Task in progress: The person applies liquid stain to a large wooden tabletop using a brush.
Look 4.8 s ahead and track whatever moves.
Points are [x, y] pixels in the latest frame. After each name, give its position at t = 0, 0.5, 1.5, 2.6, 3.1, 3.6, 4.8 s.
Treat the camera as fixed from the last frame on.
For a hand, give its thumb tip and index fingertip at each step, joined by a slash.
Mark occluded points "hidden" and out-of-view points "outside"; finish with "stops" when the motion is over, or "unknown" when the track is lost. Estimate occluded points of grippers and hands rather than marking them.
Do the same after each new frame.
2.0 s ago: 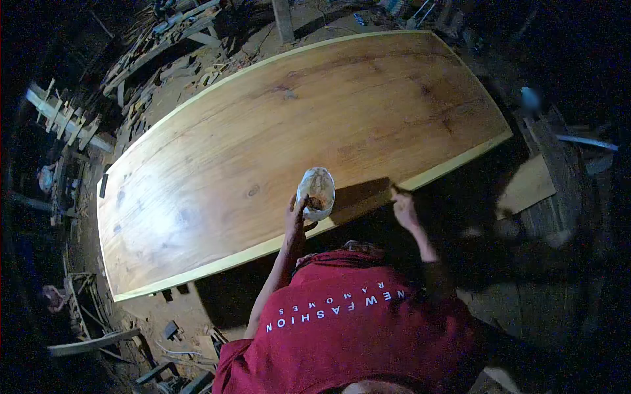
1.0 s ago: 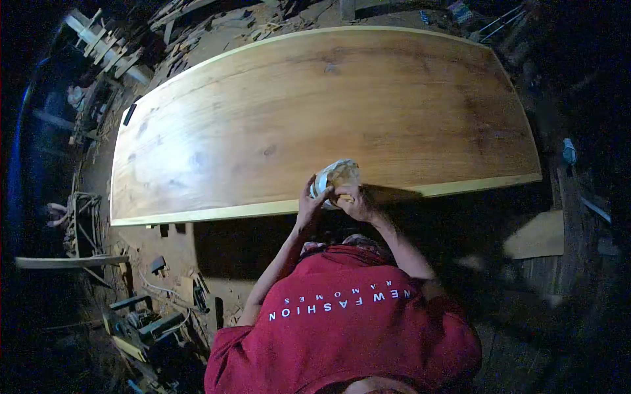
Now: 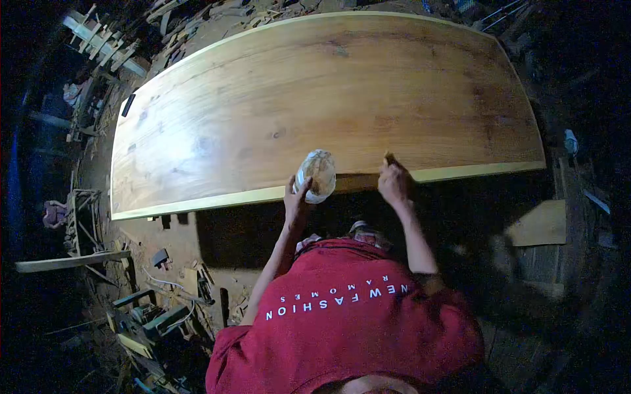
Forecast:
cut white plastic container: [317, 176] [291, 174] [261, 178] [264, 154] [269, 146] [267, 146] [276, 126]
paintbrush with wooden handle: [388, 162] [370, 178] [377, 141] [344, 127] [324, 115] [340, 96] [300, 85]
left hand: [309, 181]/[296, 173] [279, 179]/[277, 172] [249, 183]/[250, 175] [249, 157]/[253, 156] [253, 149]/[256, 149] [252, 149]/[255, 151] [269, 124]/[259, 134]
right hand: [382, 172]/[382, 171] [378, 177]/[376, 173] [369, 151]/[371, 145] [349, 124]/[348, 123] [325, 121]/[325, 121] [334, 104]/[338, 100] [318, 84]/[315, 88]

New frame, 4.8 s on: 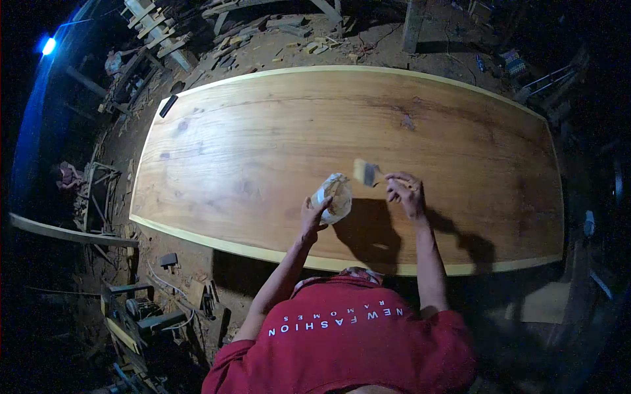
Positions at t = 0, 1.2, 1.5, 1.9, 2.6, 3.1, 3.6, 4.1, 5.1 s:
cut white plastic container: [333, 199] [345, 206] [334, 204] [313, 216] [302, 214] [289, 213] [299, 217] [303, 223] [293, 234]
paintbrush with wooden handle: [374, 174] [399, 182] [420, 170] [369, 166] [346, 176] [372, 184] [379, 204] [301, 239] [381, 224]
left hand: [329, 200]/[311, 199] [343, 208]/[324, 199] [328, 210]/[314, 202] [302, 223]/[297, 220] [288, 220]/[289, 216] [277, 218]/[276, 213] [284, 222]/[283, 213] [288, 232]/[286, 216] [285, 239]/[278, 221]
right hand: [392, 180]/[388, 181] [417, 183]/[412, 184] [415, 176]/[416, 180] [365, 176]/[367, 177] [343, 187]/[344, 187] [370, 194]/[370, 191] [383, 206]/[385, 200] [293, 241]/[295, 233] [372, 227]/[375, 224]

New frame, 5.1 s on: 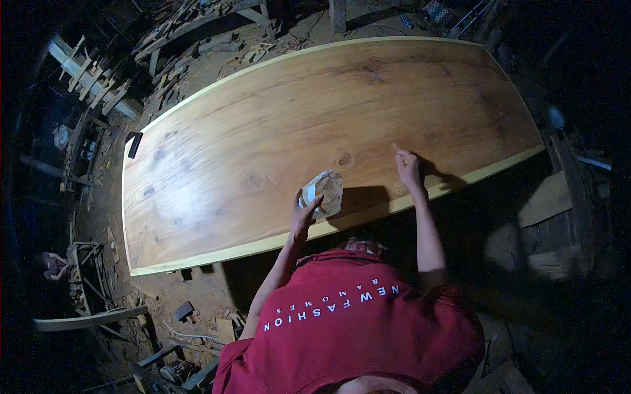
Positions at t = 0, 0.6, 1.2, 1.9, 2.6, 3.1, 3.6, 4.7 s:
cut white plastic container: [323, 194] [323, 197] [322, 207] [325, 215] [331, 243] [327, 238] [302, 233] [282, 233]
paintbrush with wooden handle: [398, 151] [402, 167] [408, 182] [416, 201] [361, 231] [336, 256] [361, 201] [327, 210]
left hand: [321, 198]/[302, 191] [317, 201]/[301, 195] [314, 212]/[301, 204] [315, 220]/[305, 211] [327, 250]/[310, 242] [324, 249]/[306, 236] [297, 239]/[280, 228] [271, 240]/[266, 230]
right hand: [393, 156]/[392, 155] [410, 162]/[408, 164] [412, 183]/[411, 180] [421, 202]/[419, 200] [385, 231]/[378, 228] [335, 260]/[330, 253] [369, 208]/[367, 204] [323, 223]/[321, 221]

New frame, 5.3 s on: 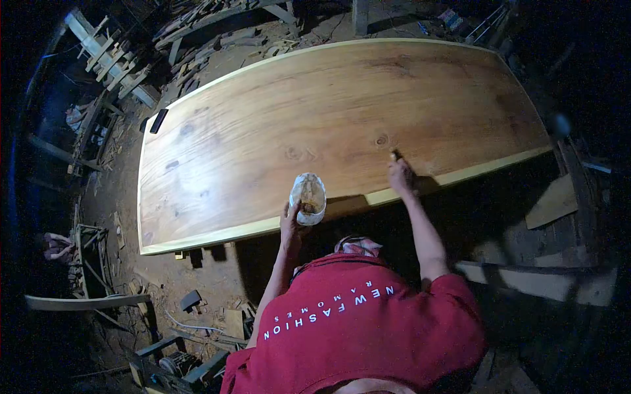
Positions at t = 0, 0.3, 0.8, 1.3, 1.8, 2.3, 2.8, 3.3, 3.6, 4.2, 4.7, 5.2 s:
cut white plastic container: [308, 199] [317, 182] [317, 168] [315, 162] [322, 160] [329, 155] [327, 161] [320, 168] [322, 166] [320, 169] [316, 168] [307, 162]
paintbrush with wooden handle: [394, 158] [379, 160] [363, 152] [385, 135] [343, 138] [343, 157] [386, 123] [384, 113] [353, 118] [355, 105] [376, 104] [322, 156]
left hand: [297, 203]/[293, 198] [306, 185]/[301, 184] [306, 170]/[302, 172] [306, 164]/[301, 166] [318, 161]/[306, 163] [327, 159]/[310, 160] [324, 161]/[307, 165] [316, 170]/[301, 175] [318, 167]/[303, 173] [315, 170]/[302, 178] [310, 170]/[299, 176] [304, 165]/[294, 164]
right hand: [390, 166]/[392, 165] [386, 161]/[385, 159] [366, 160]/[366, 158] [384, 141]/[383, 141] [362, 131]/[357, 132] [343, 161]/[339, 159] [383, 129]/[382, 131] [383, 113]/[384, 113] [360, 123]/[358, 122] [356, 112]/[353, 109] [379, 107]/[379, 104] [320, 161]/[318, 159]

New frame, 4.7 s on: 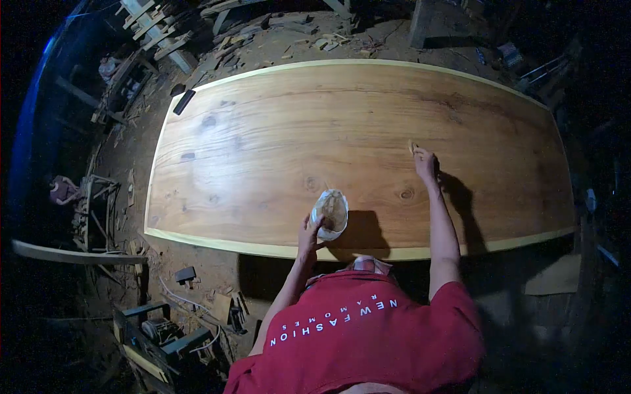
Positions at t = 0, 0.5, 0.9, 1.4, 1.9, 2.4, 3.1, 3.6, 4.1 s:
cut white plastic container: [330, 215] [321, 210] [318, 208] [311, 205] [289, 211] [285, 213] [289, 210] [287, 216] [285, 227]
paintbrush with wooden handle: [414, 149] [337, 212] [328, 211] [322, 196] [340, 153] [382, 159] [381, 181] [394, 197] [376, 219]
left hand: [322, 218]/[311, 215] [316, 216]/[308, 204] [311, 215]/[301, 202] [304, 208]/[294, 200] [281, 216]/[273, 211] [276, 218]/[271, 212] [274, 212]/[275, 208] [275, 219]/[273, 210] [272, 229]/[274, 218]
right hand: [416, 153]/[417, 149] [333, 218]/[333, 212] [324, 220]/[323, 214] [337, 198]/[334, 194] [336, 163]/[338, 161] [381, 163]/[383, 158] [378, 194]/[380, 185] [397, 200]/[398, 196] [385, 223]/[387, 218]

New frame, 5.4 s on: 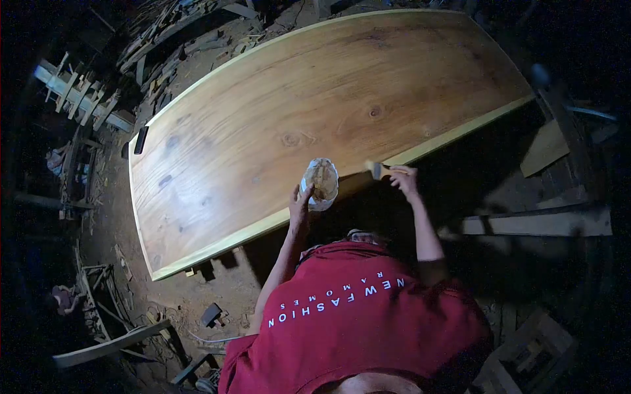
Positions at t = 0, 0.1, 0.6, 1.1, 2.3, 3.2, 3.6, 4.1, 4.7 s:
cut white plastic container: [320, 184] [323, 184] [333, 188] [335, 203] [294, 208] [282, 203] [271, 207] [258, 221] [251, 201]
paintbrush with wooden handle: [381, 170] [392, 166] [351, 190] [349, 202] [359, 179] [337, 155] [348, 154] [322, 171] [320, 151]
left hand: [311, 187]/[303, 185] [313, 188]/[304, 184] [329, 192]/[312, 187] [330, 209]/[313, 204] [285, 215]/[274, 212] [274, 208]/[266, 203] [262, 212]/[256, 206] [248, 227]/[244, 218] [241, 206]/[238, 205]
right hand: [393, 171]/[391, 167] [404, 167]/[403, 162] [364, 189]/[358, 187] [348, 210]/[342, 206] [368, 175]/[364, 172] [338, 163]/[337, 161] [353, 151]/[353, 148] [327, 170]/[327, 165] [327, 150]/[328, 147]

